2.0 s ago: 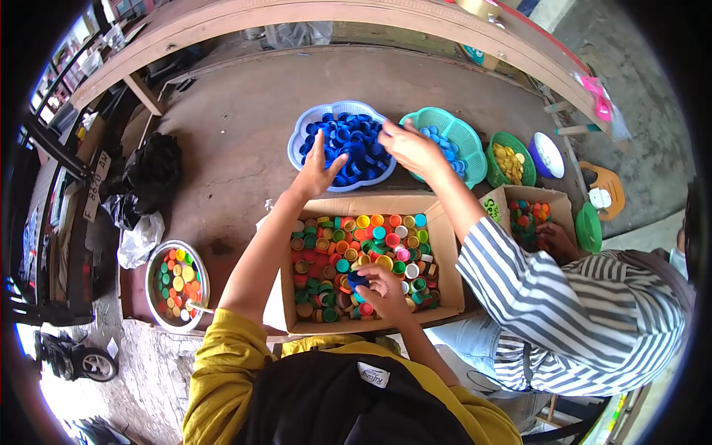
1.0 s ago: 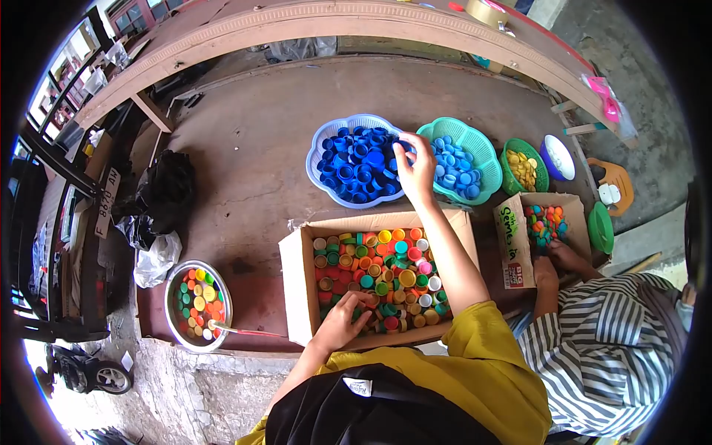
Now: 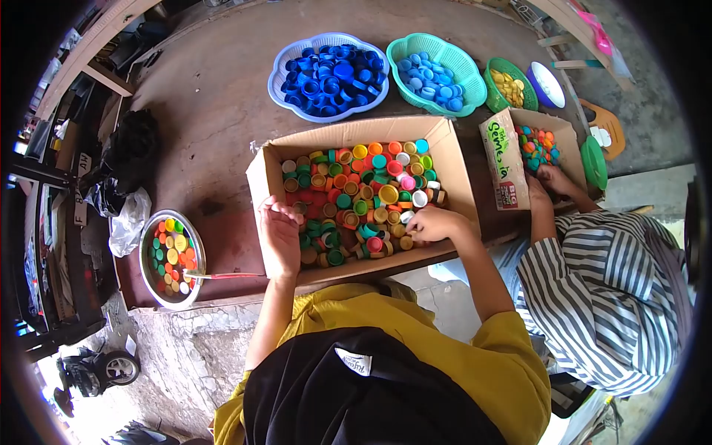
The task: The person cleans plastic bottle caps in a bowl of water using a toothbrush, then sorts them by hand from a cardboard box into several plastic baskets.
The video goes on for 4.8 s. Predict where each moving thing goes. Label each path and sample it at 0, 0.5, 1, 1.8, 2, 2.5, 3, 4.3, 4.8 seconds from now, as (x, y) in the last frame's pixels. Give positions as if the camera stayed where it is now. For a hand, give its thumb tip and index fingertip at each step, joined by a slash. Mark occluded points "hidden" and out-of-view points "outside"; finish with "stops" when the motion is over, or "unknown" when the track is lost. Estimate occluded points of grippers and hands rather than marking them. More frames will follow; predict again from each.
left hand: (262, 209)/(274, 198) (393, 255)/(398, 227) (345, 197)/(356, 183) (369, 208)/(375, 202) (347, 194)/(351, 186) (321, 177)/(327, 165) (307, 165)/(308, 154) (314, 166)/(312, 157) (321, 168)/(320, 160)
right hand: (414, 239)/(412, 234) (407, 166)/(400, 160) (422, 239)/(418, 227) (409, 190)/(401, 169) (415, 178)/(408, 163) (385, 184)/(374, 178) (377, 228)/(368, 227) (379, 202)/(374, 186) (377, 195)/(376, 186)

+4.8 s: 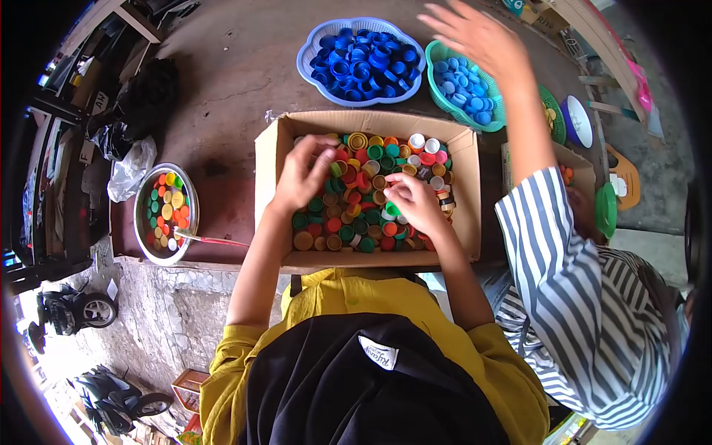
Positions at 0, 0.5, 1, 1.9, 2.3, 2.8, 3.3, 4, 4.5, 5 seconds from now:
left hand: (333, 152)/(334, 143) (266, 123)/(289, 116) (266, 121)/(290, 114) (260, 123)/(289, 113) (258, 123)/(288, 112) (234, 133)/(257, 116) (240, 129)/(262, 113) (258, 127)/(277, 112) (383, 242)/(392, 195) (342, 207)/(342, 167)
right hand: (385, 192)/(386, 181) (321, 229)/(311, 221) (325, 236)/(315, 232) (311, 217)/(299, 193) (373, 239)/(365, 231) (328, 207)/(323, 178) (374, 187)/(373, 163) (322, 250)/(311, 226) (417, 198)/(428, 165) (362, 249)/(367, 209)

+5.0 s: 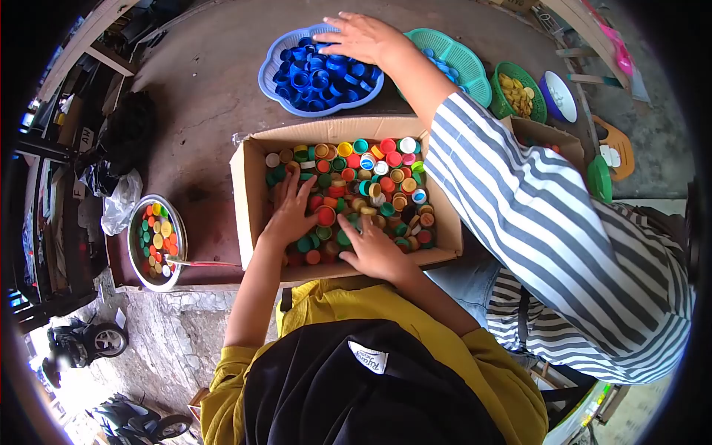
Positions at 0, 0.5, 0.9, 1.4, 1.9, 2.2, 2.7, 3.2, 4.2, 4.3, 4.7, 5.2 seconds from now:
left hand: (318, 217)/(313, 179) (327, 208)/(332, 186) (314, 196)/(321, 180) (296, 170)/(297, 161) (287, 164)/(290, 155) (290, 166)/(292, 158) (299, 172)/(301, 165) (312, 178)/(311, 170) (321, 199)/(297, 165) (325, 201)/(299, 165) (328, 207)/(310, 166) (329, 204)/(302, 162)
right hand: (341, 257)/(342, 216) (347, 262)/(338, 241) (406, 195)/(404, 178) (393, 217)/(416, 197) (339, 235)/(357, 210) (359, 215)/(371, 199) (349, 244)/(367, 220) (405, 183)/(418, 167) (336, 243)/(340, 213) (339, 254)/(342, 221) (399, 164)/(397, 144) (399, 175)/(401, 162)

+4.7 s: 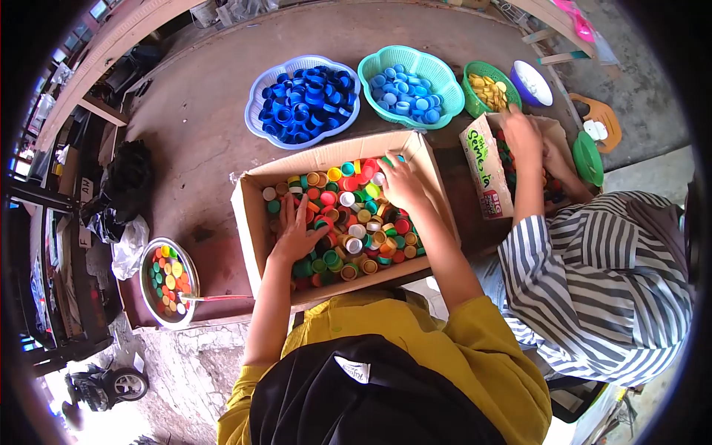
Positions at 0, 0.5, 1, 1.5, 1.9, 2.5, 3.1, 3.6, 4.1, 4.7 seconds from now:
left hand: (326, 230)/(304, 194) (327, 228)/(296, 192) (375, 249)/(361, 209) (372, 265)/(363, 226) (333, 245)/(323, 212) (345, 238)/(329, 208) (342, 218)/(338, 193) (317, 204)/(312, 184) (316, 202)/(311, 182) (322, 205)/(319, 185)
right hand: (386, 180)/(381, 161) (388, 190)/(388, 178) (353, 189)/(354, 172) (307, 217)/(307, 201) (365, 225)/(364, 213) (380, 222)/(378, 206) (384, 206)/(381, 194) (359, 123)/(370, 108) (344, 107)/(350, 110) (343, 110)/(347, 114)

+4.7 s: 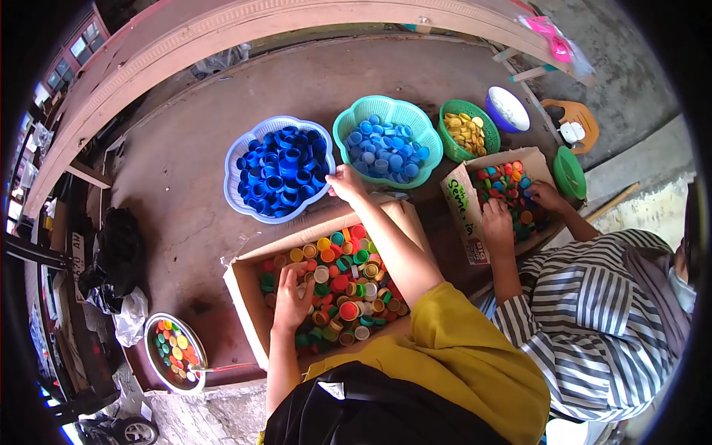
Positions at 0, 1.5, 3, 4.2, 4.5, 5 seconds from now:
lavender basket of dark blue caps: (279, 169) (280, 168) (290, 162) (400, 139) (413, 139) (412, 139)
teal basket of light blue caps: (387, 142) (390, 132) (474, 123) stops
green basket of yellow caps: (468, 131) (468, 131) (473, 123) (323, 95) (301, 117) (324, 152)
left hand: (312, 284)/(307, 267) (251, 209)/(251, 195) (252, 195)/(242, 189) (377, 163)/(364, 162) (400, 180)/(368, 171) (296, 223)/(296, 206)
right hand: (322, 178)/(326, 181) (414, 168)/(413, 161) (464, 135)/(467, 137) (335, 127)/(341, 115) (318, 145)/(323, 132) (352, 173)/(346, 157)

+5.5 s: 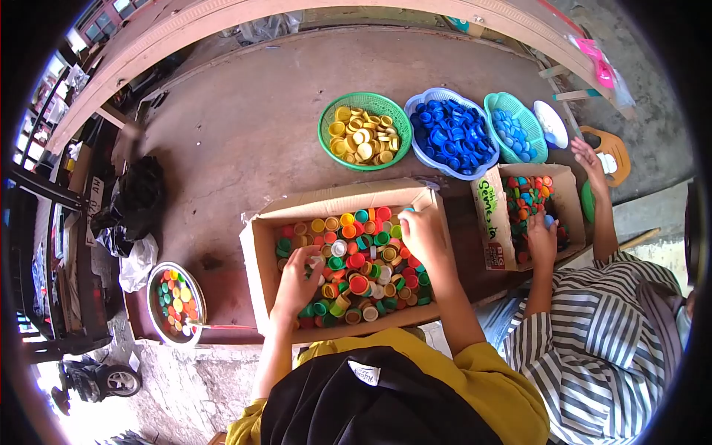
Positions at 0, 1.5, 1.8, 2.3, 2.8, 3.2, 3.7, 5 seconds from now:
yellow bottle cap: hidden (329, 226) (329, 226) (335, 227) (360, 186) hidden hidden hidden
yellow bottle cap: hidden hidden hidden (315, 236) (319, 240) (308, 250) hidden hidden
left hand: (322, 265)/(318, 249) (316, 253)/(311, 234) (318, 252)/(312, 236) (315, 236)/(313, 226) (305, 236)/(312, 225) (296, 250)/(297, 238) (320, 284)/(315, 267) (321, 253)/(313, 238)
right hand: (405, 222)/(402, 216) (376, 143)/(388, 121) (336, 231)/(333, 226) (338, 231)/(339, 229) (356, 193)/(364, 176) (336, 203)/(334, 177) (352, 245)/(351, 241) (382, 129)/(383, 116)

